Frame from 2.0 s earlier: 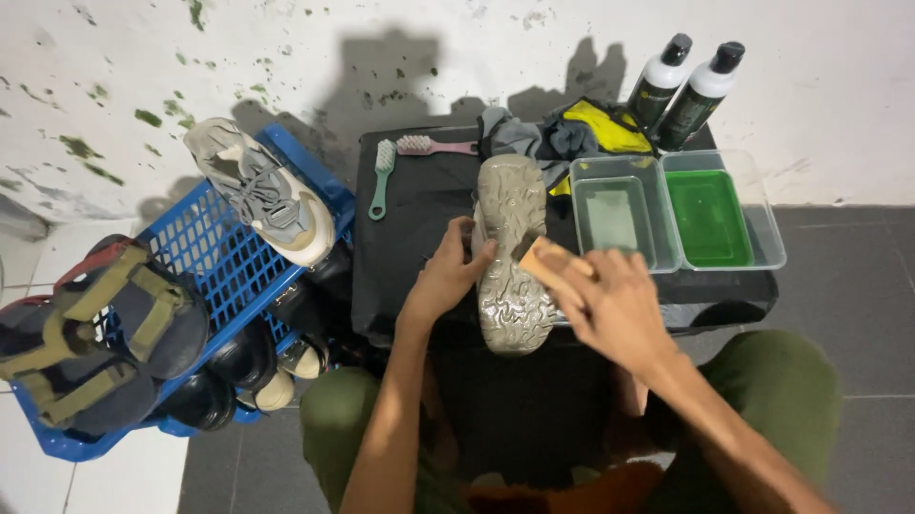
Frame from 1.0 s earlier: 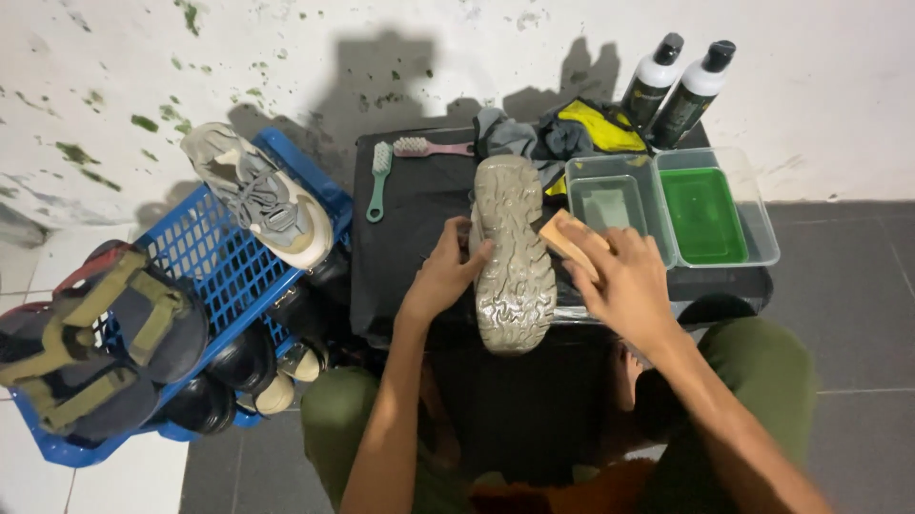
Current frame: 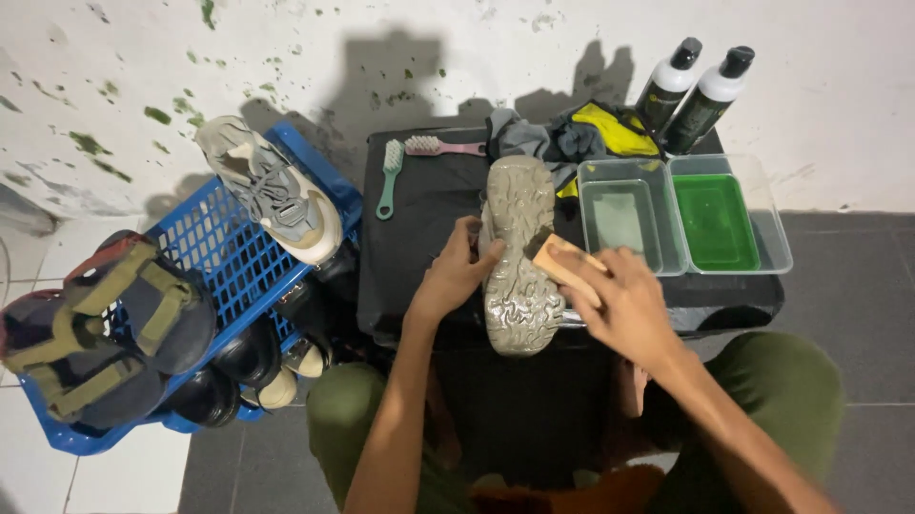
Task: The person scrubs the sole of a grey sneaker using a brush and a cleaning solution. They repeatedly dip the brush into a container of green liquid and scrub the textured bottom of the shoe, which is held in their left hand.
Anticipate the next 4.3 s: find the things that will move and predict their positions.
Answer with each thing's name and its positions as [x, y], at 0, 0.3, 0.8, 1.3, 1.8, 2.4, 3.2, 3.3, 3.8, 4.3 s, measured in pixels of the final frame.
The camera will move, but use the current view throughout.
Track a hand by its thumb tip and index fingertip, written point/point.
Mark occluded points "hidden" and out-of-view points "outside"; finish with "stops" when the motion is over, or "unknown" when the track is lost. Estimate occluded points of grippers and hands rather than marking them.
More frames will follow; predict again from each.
wooden scrub brush: [566, 267] [556, 270] [543, 301] [570, 263] [574, 268] [576, 262] [611, 242] [601, 248] [564, 261] [563, 256]
left hand: [505, 242]/[480, 226] [507, 240]/[481, 227] [506, 239]/[480, 228] [506, 242]/[479, 227] [509, 239]/[479, 226] [457, 214]/[458, 215] [546, 266]/[511, 187] [549, 280]/[506, 190] [507, 238]/[472, 216] [505, 235]/[484, 228]
right hand: [566, 291]/[569, 271] [561, 294]/[556, 275] [543, 324]/[531, 305] [572, 288]/[562, 254] [579, 281]/[575, 243] [577, 279]/[577, 240] [601, 261]/[614, 218] [589, 269]/[600, 229] [560, 284]/[561, 240] [559, 274]/[563, 236]

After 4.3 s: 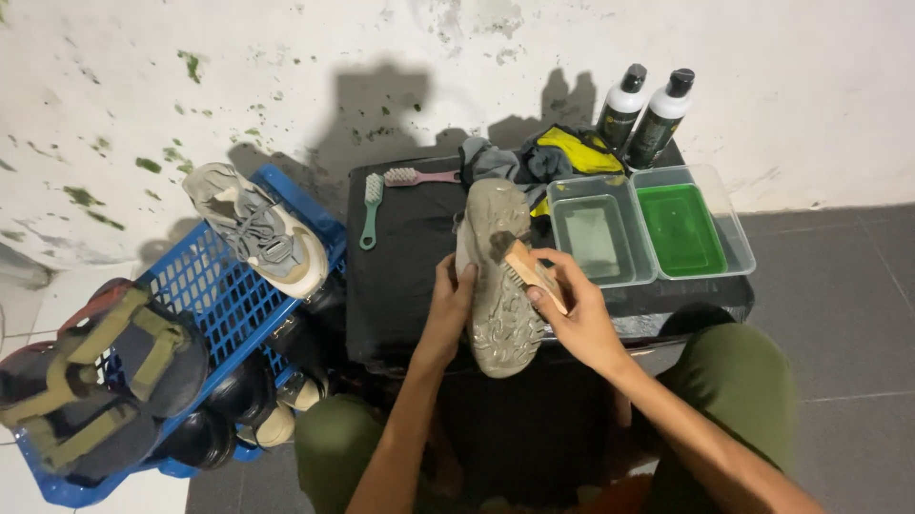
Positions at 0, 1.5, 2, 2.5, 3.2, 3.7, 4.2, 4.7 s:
grey sneaker with wet textured sole: [499, 277] [471, 231] hidden hidden hidden hidden hidden hidden
wooden scrub brush: [532, 274] [566, 267] [553, 293] [554, 293] [567, 281] [556, 295] [546, 306] [554, 285]
left hand: [475, 258]/[459, 252] [425, 233]/[466, 210] unknown
right hand: [529, 291]/[530, 255] [557, 290]/[552, 262] [551, 310]/[545, 285] [555, 306]/[550, 272] [562, 297]/[555, 269] [557, 311]/[555, 287] [549, 314]/[542, 292] [551, 306]/[544, 286]

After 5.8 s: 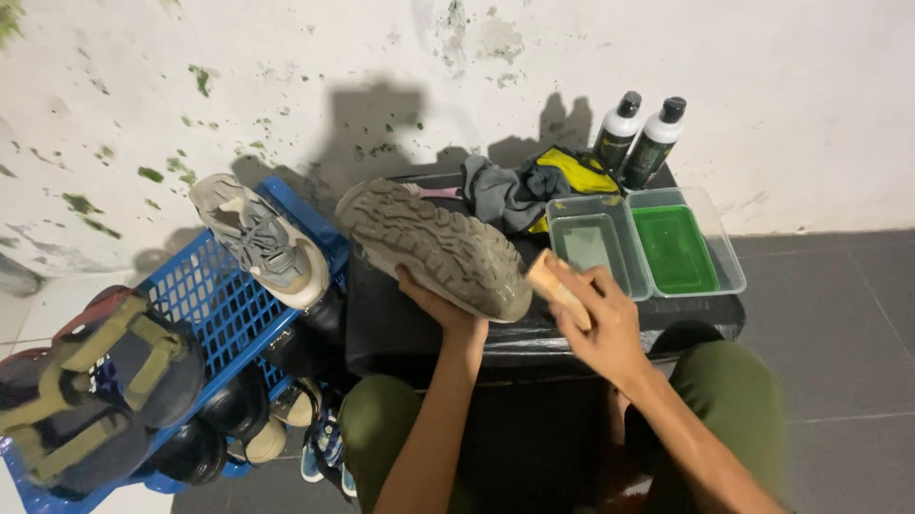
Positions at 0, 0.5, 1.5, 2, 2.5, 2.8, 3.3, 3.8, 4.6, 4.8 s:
grey sneaker with wet textured sole: hidden hidden hidden hidden [439, 245] [445, 245] [458, 245] [496, 250] stops
wooden scrub brush: [559, 290] [551, 295] [547, 307] [544, 304] [540, 302] [545, 298] [658, 224] [668, 238] [672, 234] [671, 230]
right hand: [554, 310]/[546, 286] [548, 312]/[540, 287] [546, 321]/[532, 294] [542, 319]/[533, 296] [536, 320]/[526, 296] [542, 315]/[536, 293] [655, 234]/[662, 196] [658, 254]/[662, 229] [665, 248]/[670, 226] [669, 239]/[675, 204]

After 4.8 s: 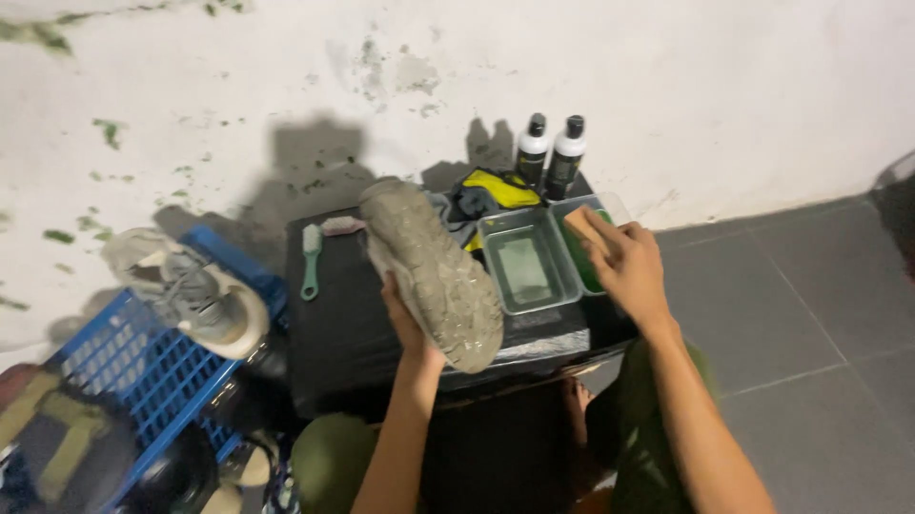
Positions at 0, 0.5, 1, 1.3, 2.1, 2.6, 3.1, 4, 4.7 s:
grey sneaker with wet textured sole: [430, 274] [428, 277] [405, 272] [396, 274] [419, 279] [443, 291] [434, 286] [406, 275] [398, 272]
wooden scrub brush: [590, 236] [519, 297] [497, 315] [493, 318] [486, 335] [498, 275] [497, 306] [493, 299] [508, 301]
left hand: [388, 248]/[408, 254] [382, 262]/[416, 249] [352, 265]/[400, 245] [345, 271]/[392, 247] [376, 246]/[405, 252] [396, 256]/[444, 258] [392, 256]/[436, 253] [352, 263]/[394, 245] [347, 271]/[381, 247]
right hand: [590, 244]/[590, 212] [513, 315]/[505, 282] [498, 336]/[487, 315] [490, 339]/[480, 315] [488, 344]/[479, 329] [497, 297]/[491, 272] [493, 324]/[483, 301] [494, 319]/[483, 295] [508, 313]/[505, 281]

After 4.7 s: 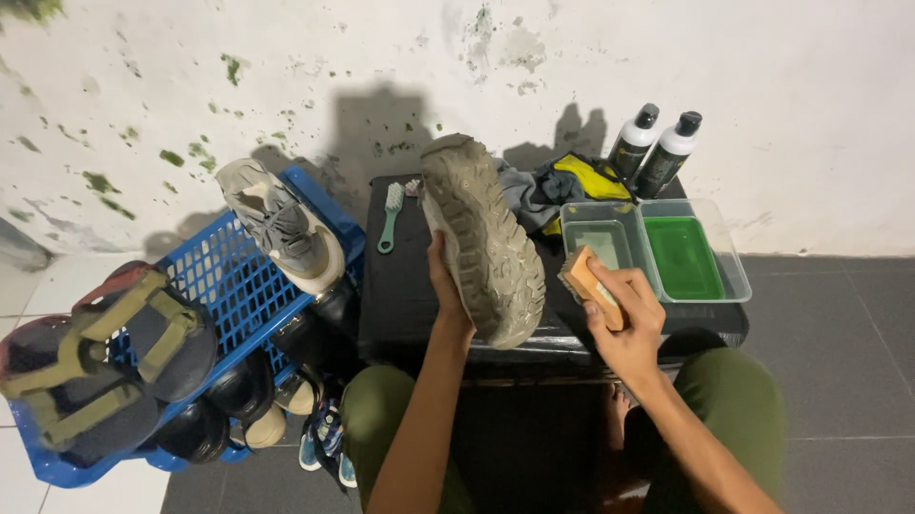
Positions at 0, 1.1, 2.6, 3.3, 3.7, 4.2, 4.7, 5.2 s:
wooden scrub brush: [592, 287] [576, 286] [601, 274] [584, 284] [573, 286] [582, 289] [581, 291] [574, 292]
right hand: [589, 299]/[592, 267] [573, 296]/[573, 268] [597, 287]/[597, 255] [578, 298]/[578, 265] [567, 303]/[566, 274] [578, 301]/[578, 270] [578, 305]/[582, 272] [570, 303]/[572, 273]

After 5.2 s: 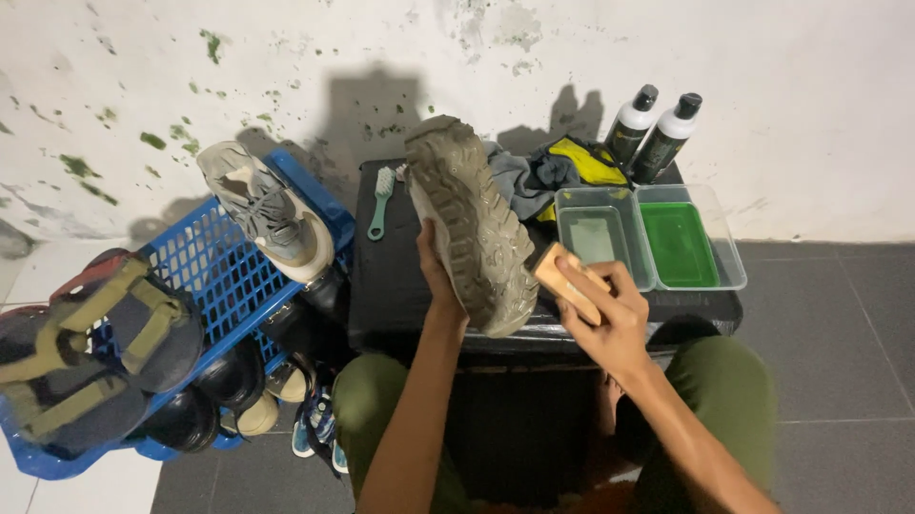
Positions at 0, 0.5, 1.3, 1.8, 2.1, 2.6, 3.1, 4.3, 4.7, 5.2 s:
wooden scrub brush: [568, 283] [567, 285] [580, 267] [564, 277] [563, 271] [567, 274] [570, 271] [553, 295] stops
right hand: [564, 293]/[566, 263] [562, 294]/[560, 265] [574, 285]/[573, 252] [561, 289]/[559, 257] [560, 287]/[557, 257] [562, 289]/[558, 257] [563, 288]/[561, 257] [555, 303]/[551, 270] [554, 304]/[550, 271] [549, 306]/[542, 277]

